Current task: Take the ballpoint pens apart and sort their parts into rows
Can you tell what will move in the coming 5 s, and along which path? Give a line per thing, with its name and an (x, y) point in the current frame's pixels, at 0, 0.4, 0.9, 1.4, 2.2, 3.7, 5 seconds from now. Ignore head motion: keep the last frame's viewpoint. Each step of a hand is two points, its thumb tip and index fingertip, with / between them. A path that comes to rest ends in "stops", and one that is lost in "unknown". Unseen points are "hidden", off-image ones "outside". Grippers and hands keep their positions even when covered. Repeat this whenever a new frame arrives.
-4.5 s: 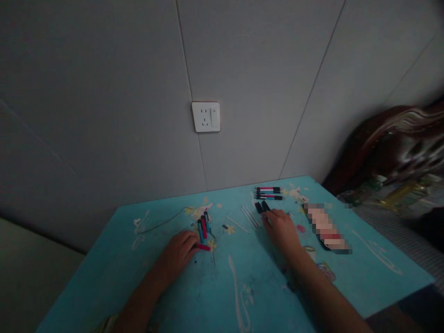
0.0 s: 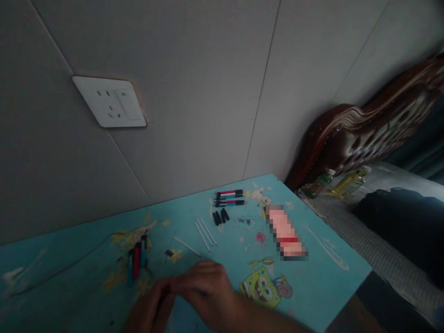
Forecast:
red pen barrel: hidden (101, 298) (122, 281) hidden hidden (85, 292) hidden
white ink refill: (187, 246) (187, 246) (184, 237) (168, 262) hidden hidden hidden
right hand: (177, 295)/(168, 293) (191, 273)/(184, 266) (199, 240)/(200, 243) (186, 257)/(181, 263) (161, 291)/(151, 281) (165, 282)/(157, 282) (149, 296)/(144, 293)

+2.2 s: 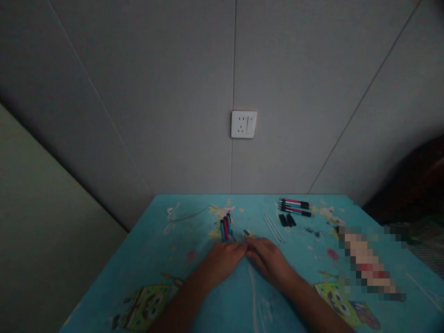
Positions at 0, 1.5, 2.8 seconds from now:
left hand: (240, 251)/(243, 251) (209, 215)/(209, 213) (214, 217)/(215, 223)
right hand: (249, 252)/(242, 241) (247, 248)/(242, 246) (238, 252)/(234, 249)

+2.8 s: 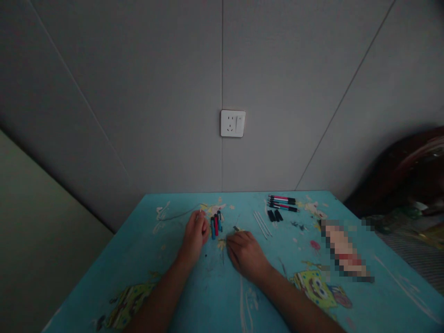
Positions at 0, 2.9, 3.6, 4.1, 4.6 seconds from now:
left hand: (205, 215)/(206, 221) (227, 257)/(235, 255) (227, 243)/(232, 235) (225, 244)/(231, 236) (228, 249)/(233, 242)
right hand: (229, 248)/(225, 246) (288, 261)/(277, 253) (240, 239)/(238, 230) (241, 238)/(240, 231) (237, 246)/(232, 239)

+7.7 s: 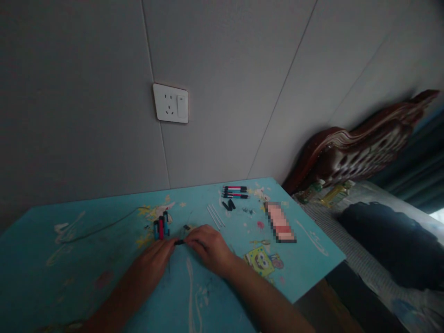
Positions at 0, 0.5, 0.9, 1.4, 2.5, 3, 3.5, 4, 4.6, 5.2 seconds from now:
red pen barrel: hidden hidden hidden (178, 256) hidden (177, 239) (169, 246) (179, 237) (155, 219) (175, 230)
black pen grip: (180, 242) (179, 251) (185, 250) (188, 251) (183, 250) (192, 239) (181, 251) (194, 234) (164, 208) (192, 226)
left hand: (173, 252)/(180, 240) (178, 256)/(179, 251) (178, 256)/(186, 241) (180, 262)/(185, 248) (179, 258)/(184, 250) (151, 242)/(166, 235) (147, 246)/(160, 237) (164, 240)/(169, 239) (143, 236)/(147, 228) (160, 236)/(165, 231)
right hand: (190, 244)/(184, 243) (182, 253)/(186, 249) (190, 249)/(193, 248) (191, 249)/(192, 249) (187, 253)/(185, 249) (198, 239)/(195, 238) (186, 254)/(184, 251) (202, 232)/(198, 229) (246, 209)/(247, 209) (207, 225)/(204, 221)

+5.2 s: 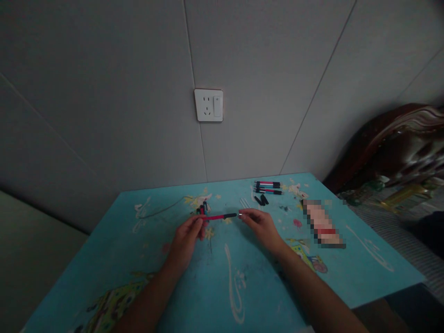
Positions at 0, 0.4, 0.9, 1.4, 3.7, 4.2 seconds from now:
red pen barrel: (215, 217) (215, 218) (209, 236) (211, 238) (200, 231) (217, 230)
black pen grip: (230, 216) (230, 217) (222, 234) (221, 236) (216, 235) (229, 228)
left hand: (205, 220)/(207, 217) (203, 220)/(206, 218) (199, 234)/(206, 238) (207, 240)/(213, 238) (191, 223)/(191, 219) (208, 231)/(212, 227)
right hand: (243, 216)/(239, 212) (240, 220)/(236, 216) (231, 235)/(228, 232) (229, 234)/(230, 241) (224, 239)/(222, 245) (235, 224)/(232, 234)

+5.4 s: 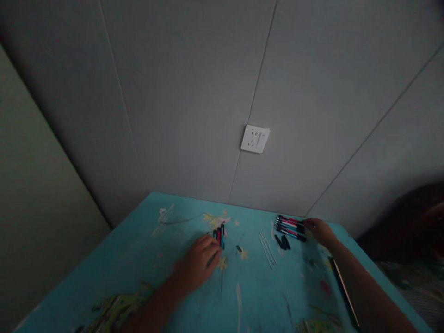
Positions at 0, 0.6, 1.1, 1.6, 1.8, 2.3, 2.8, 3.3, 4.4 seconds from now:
blue pen barrel: (214, 235) (214, 248) (214, 259) (223, 270) (227, 265) (223, 249) (228, 259) (202, 228) (221, 272)
left hand: (218, 253)/(223, 255) (217, 257)/(220, 241) (214, 257)/(222, 252) (221, 273)/(220, 269) (225, 269)/(228, 262) (220, 255)/(225, 249) (225, 264)/(231, 257) (204, 231)/(199, 218) (226, 273)/(231, 268)
right hand: (306, 224)/(302, 223) (275, 246)/(270, 240) (269, 259)/(269, 257) (266, 259)/(264, 256) (242, 256)/(242, 252) (244, 249)/(241, 250) (236, 264)/(233, 259) (260, 255)/(256, 252) (326, 260)/(325, 261)

